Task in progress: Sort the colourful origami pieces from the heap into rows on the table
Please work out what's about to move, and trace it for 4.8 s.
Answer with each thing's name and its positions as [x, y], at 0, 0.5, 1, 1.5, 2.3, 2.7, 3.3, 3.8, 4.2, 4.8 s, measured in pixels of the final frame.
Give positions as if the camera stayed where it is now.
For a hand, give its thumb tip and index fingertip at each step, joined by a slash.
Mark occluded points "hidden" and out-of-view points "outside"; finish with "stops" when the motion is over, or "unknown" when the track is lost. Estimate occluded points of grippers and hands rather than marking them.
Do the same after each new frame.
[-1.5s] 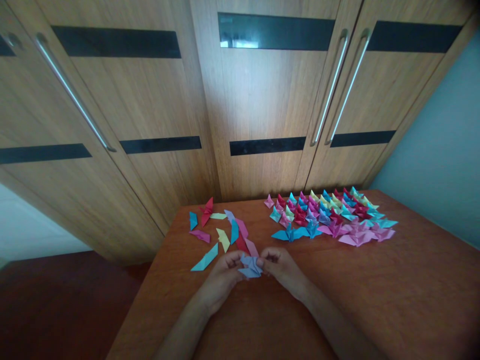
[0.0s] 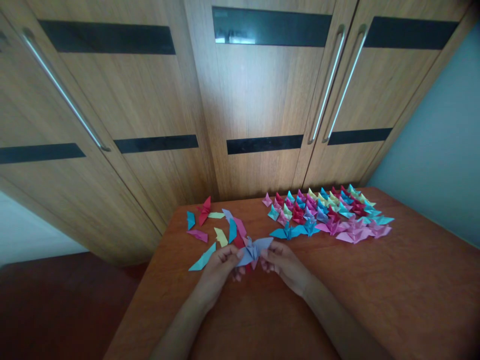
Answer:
lavender origami crane: [253, 253] [248, 254] [251, 255] [241, 245] [252, 253] [249, 263] [249, 264] [249, 263] [251, 261] [252, 258]
left hand: [244, 252]/[242, 263] [253, 264]/[255, 268] [252, 265]/[254, 269] [235, 252]/[236, 256] [248, 258]/[250, 258] [250, 265]/[252, 260] [250, 267]/[251, 260] [250, 264]/[250, 260] [247, 259]/[247, 259] [241, 255]/[242, 260]
right hand: [262, 252]/[262, 259] [258, 256]/[257, 264] [259, 257]/[256, 264] [274, 240]/[275, 251] [264, 249]/[263, 253] [256, 256]/[258, 263] [256, 257]/[258, 264] [256, 255]/[257, 264] [264, 249]/[260, 251] [269, 248]/[270, 254]

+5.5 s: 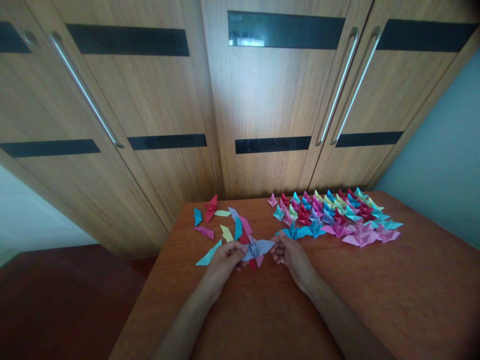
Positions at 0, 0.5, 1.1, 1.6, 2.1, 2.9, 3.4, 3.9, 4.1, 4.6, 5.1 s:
lavender origami crane: [257, 249] [257, 251] [307, 244] [334, 241] stops
left hand: [248, 247]/[247, 258] [250, 247]/[249, 258] [250, 247]/[255, 263] [255, 251]/[258, 266] [256, 252]/[259, 267] stops
right hand: [281, 233]/[271, 244] [267, 254]/[268, 259] [318, 254]/[319, 254] [344, 246]/[345, 245] [342, 245]/[344, 242] [340, 245]/[345, 244] [362, 243]/[369, 241] [366, 246]/[371, 248] [373, 250]/[376, 253] [370, 244]/[375, 245] [366, 242]/[371, 243]

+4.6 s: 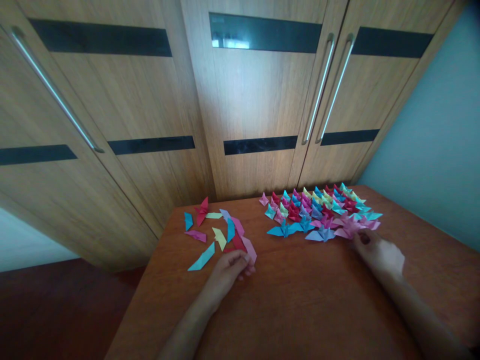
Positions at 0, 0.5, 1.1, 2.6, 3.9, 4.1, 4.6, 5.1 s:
red origami crane: [202, 211] [202, 211] [202, 211] [229, 211] [256, 254] [256, 256] [261, 257] [259, 251]
left hand: [249, 256]/[252, 267] [249, 256]/[252, 266] [249, 256]/[251, 266] [224, 220]/[226, 220] [248, 258]/[254, 259] [251, 259]/[255, 261] [250, 257]/[251, 263] [243, 250]/[245, 261]
right hand: [355, 236]/[360, 236] [351, 234]/[356, 235] [352, 231]/[355, 228] [260, 247]/[258, 254] [261, 256]/[259, 256] [259, 258]/[258, 260] [274, 251]/[273, 257] [279, 240]/[282, 254]

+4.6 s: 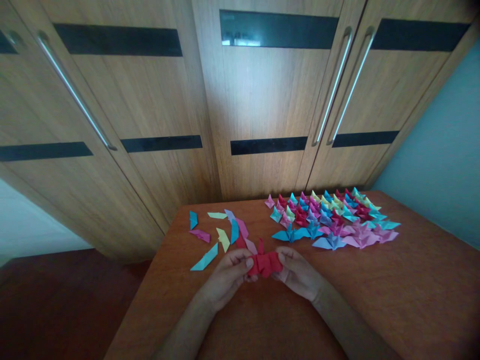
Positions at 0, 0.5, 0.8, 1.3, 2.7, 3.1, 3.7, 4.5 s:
red origami crane: [264, 263] [262, 257] [262, 255] [259, 253] [304, 245] stops
left hand: [253, 262]/[254, 268] [247, 254]/[248, 265] [248, 252]/[247, 264] [251, 250]/[250, 262] [262, 260]/[263, 271] [262, 260]/[263, 271] [262, 261]/[263, 271] [207, 247]/[209, 241]
right hand: [278, 257]/[278, 263] [285, 245]/[287, 260] [282, 243]/[288, 257] [273, 261]/[276, 267] [312, 251]/[312, 254] [312, 249]/[312, 250] [311, 252]/[313, 257] [255, 264]/[259, 261]

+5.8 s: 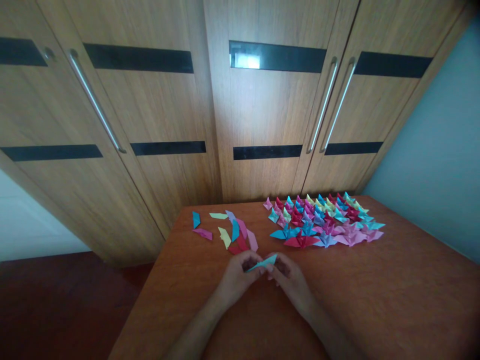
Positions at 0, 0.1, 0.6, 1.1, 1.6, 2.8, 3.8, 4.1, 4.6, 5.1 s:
mint green origami boat: [265, 263] [271, 264] [270, 267] [270, 266] [305, 261] [306, 257] stops
red origami boat: [235, 250] [235, 250] [235, 250] [235, 250] [235, 250] [235, 250] [231, 255] [232, 255] [234, 267] [261, 265]
yellow origami boat: [224, 237] [224, 237] [224, 237] [224, 237] [224, 237] [224, 237] [214, 231] stops
dark red origami boat: [242, 242] [242, 242] [242, 242] [242, 242] [242, 242] [242, 242] [232, 242] stops
left hand: [267, 268]/[264, 268] [274, 268]/[272, 266] [269, 269]/[270, 274] [266, 264]/[268, 267] [259, 263]/[263, 264] [261, 267]/[266, 270] [221, 256]/[228, 241] [220, 261]/[223, 250] [222, 267]/[223, 272] [249, 261]/[251, 270]
right hand: [269, 265]/[266, 265] [272, 265]/[272, 269] [273, 267]/[271, 270] [279, 260]/[272, 263] [316, 255]/[318, 253] [318, 253]/[316, 249] [255, 260]/[244, 252] [258, 256]/[248, 252] [257, 256]/[249, 256] [259, 262]/[255, 262]

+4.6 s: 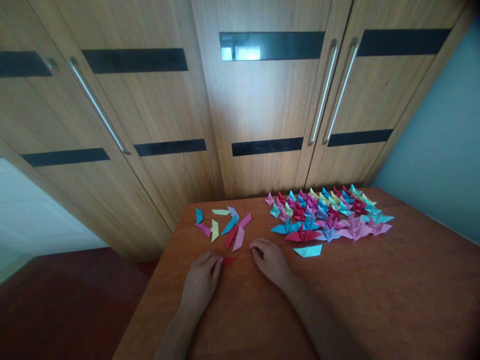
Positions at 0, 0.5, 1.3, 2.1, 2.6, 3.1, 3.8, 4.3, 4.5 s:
red origami boat: [227, 261] [251, 258] [257, 255] [302, 258] [341, 252] [338, 248] stops
left hand: [222, 261]/[224, 265] [247, 255]/[249, 264] [260, 256]/[258, 260] [290, 261]/[298, 258] [362, 299]/[352, 274] [359, 304]/[349, 276] [240, 244]/[245, 235] [240, 244]/[240, 241] [233, 246]/[237, 245]
right hand: [256, 250]/[249, 250] [256, 256]/[254, 256] [263, 255]/[261, 256] [310, 255]/[306, 255] [349, 251]/[355, 248] [345, 245]/[349, 244] [348, 245]/[350, 242] [269, 254]/[263, 253] [261, 258]/[254, 257]

